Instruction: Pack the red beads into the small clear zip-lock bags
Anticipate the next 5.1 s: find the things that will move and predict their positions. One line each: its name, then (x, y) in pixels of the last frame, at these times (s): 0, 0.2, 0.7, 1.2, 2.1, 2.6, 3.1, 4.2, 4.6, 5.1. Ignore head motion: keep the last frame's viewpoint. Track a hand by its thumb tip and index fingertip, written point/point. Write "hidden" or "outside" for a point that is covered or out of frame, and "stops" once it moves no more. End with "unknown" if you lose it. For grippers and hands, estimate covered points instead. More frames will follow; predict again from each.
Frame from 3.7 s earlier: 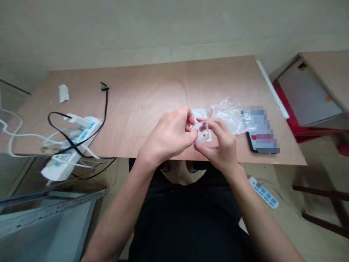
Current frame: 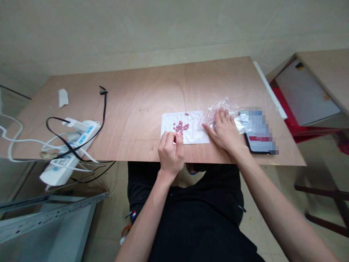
clear zip-lock bag: (214, 116) (214, 116) (222, 115) (174, 129) (160, 136) (148, 139) hidden hidden hidden hidden
bunch of clear zip-lock bags: (229, 114) (229, 114) (229, 114) (229, 114) (223, 114) (196, 115) (129, 131) (129, 127) (122, 126) (122, 126)
small clear zip-lock bag: hidden hidden hidden hidden hidden hidden hidden hidden (118, 138) (156, 164)
left hand: (178, 134)/(181, 142) (179, 141)/(183, 148) (203, 135)/(203, 133) (189, 129)/(193, 118) (166, 132)/(174, 128) (152, 132)/(152, 128) (105, 122)/(130, 127) (137, 129)/(133, 124) (130, 132)/(125, 129) (169, 172)/(158, 159)
right hand: (205, 124)/(218, 109) (204, 125)/(217, 110) (229, 113)/(226, 107) (214, 134)/(190, 111) (219, 111)/(219, 105) (186, 108)/(180, 97) unknown

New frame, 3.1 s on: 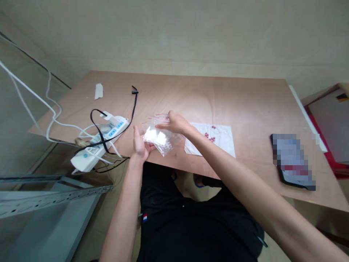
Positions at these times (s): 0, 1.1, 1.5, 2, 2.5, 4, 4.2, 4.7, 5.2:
small clear zip-lock bag: hidden hidden (155, 140) (198, 176) (214, 189) (205, 183) (204, 167) (216, 144) (198, 137)
left hand: (141, 122)/(159, 130) (164, 133)/(161, 127) (167, 136)/(162, 132) (211, 187)/(201, 171) (229, 211)/(225, 171) (215, 184)/(212, 181) (218, 167)/(213, 163) (230, 145)/(226, 139) (215, 136)/(206, 133)

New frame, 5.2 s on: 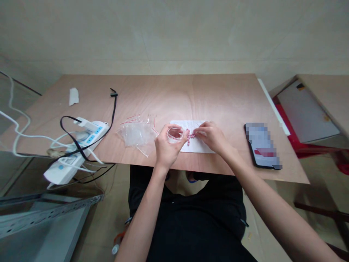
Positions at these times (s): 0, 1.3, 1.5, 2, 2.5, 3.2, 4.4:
small clear zip-lock bag: (175, 135) (198, 145) (199, 147) (200, 150) (201, 155) (198, 154) (211, 156)
left hand: (190, 132)/(182, 129) (197, 139)/(195, 143) (197, 143)/(196, 142) (195, 144)/(192, 144) (196, 148)/(194, 149) (200, 150)/(199, 150) (192, 148)/(198, 149)
right hand: (196, 132)/(193, 132) (200, 143)/(198, 143) (201, 147)/(200, 146) (207, 146)/(207, 148) (208, 150)/(208, 152) (200, 153)/(199, 151) (222, 144)/(222, 138)

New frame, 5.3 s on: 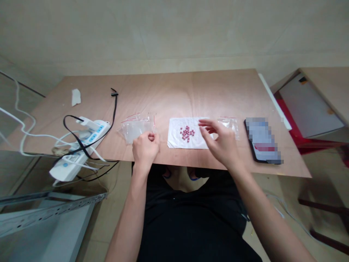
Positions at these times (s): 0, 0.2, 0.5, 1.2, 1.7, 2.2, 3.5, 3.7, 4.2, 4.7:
small clear zip-lock bag: (153, 139) (166, 144) (172, 152) (169, 160) (171, 159) (170, 157) (182, 145) (186, 148) (191, 150) (193, 152)
left hand: (155, 135)/(157, 140) (161, 137)/(163, 149) (168, 147)/(166, 161) (183, 159)/(175, 154) (183, 159)/(176, 154) (183, 155)/(177, 150) (195, 150)/(182, 133) (178, 139)/(179, 137) (185, 141)/(184, 141) (187, 143)/(186, 143)
right hand: (200, 128)/(197, 122) (167, 140)/(166, 133) (174, 150)/(171, 154) (196, 132)/(191, 128) (193, 132)/(188, 133) (195, 130)/(190, 132) (188, 143)/(189, 146) (193, 142)/(193, 144) (187, 145)/(187, 146) (191, 147)/(192, 145)

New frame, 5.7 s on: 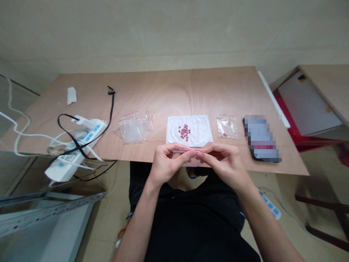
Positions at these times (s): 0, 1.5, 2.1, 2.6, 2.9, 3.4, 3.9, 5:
small clear zip-lock bag: (193, 156) (225, 127) stops
small clear zip-lock bag: hidden hidden (132, 128) (136, 131) (168, 138) (176, 148) (180, 157) (173, 150)
left hand: (198, 153)/(194, 152) (138, 127)/(125, 123) (136, 126)/(128, 119) (136, 127)/(139, 124) (164, 139)/(168, 137) (172, 150)/(178, 151) (189, 161)/(185, 153) (187, 155)/(178, 142)
right hand: (194, 155)/(196, 159) (235, 111)/(242, 104) (223, 124)/(220, 118) (215, 127)/(210, 123) (173, 137)/(173, 131) (176, 148)/(173, 147) (185, 152)/(182, 151) (191, 131)/(187, 131)

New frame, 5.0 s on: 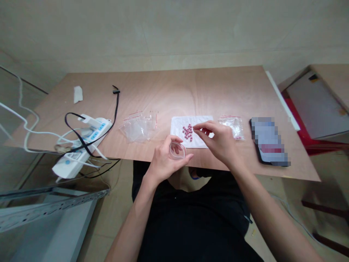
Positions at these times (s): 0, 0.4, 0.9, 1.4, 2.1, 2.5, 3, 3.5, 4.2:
small clear zip-lock bag: (177, 151) (184, 152) (172, 151) (178, 152) (188, 157) (190, 160) (191, 159) (191, 164) (216, 148)
left hand: (191, 156)/(181, 143) (196, 158)/(188, 144) (187, 154)/(177, 143) (192, 156)/(183, 142) (183, 148)/(179, 150) (188, 152)/(185, 154) (189, 154)/(188, 155) (195, 156)/(191, 157) (179, 145)/(183, 146)
right hand: (194, 131)/(190, 131) (183, 151)/(180, 150) (191, 139)/(192, 140) (183, 147)/(182, 148) (190, 155)/(191, 139) (188, 157)/(188, 156) (194, 156)/(193, 155) (193, 157)/(192, 158) (226, 135)/(222, 128)

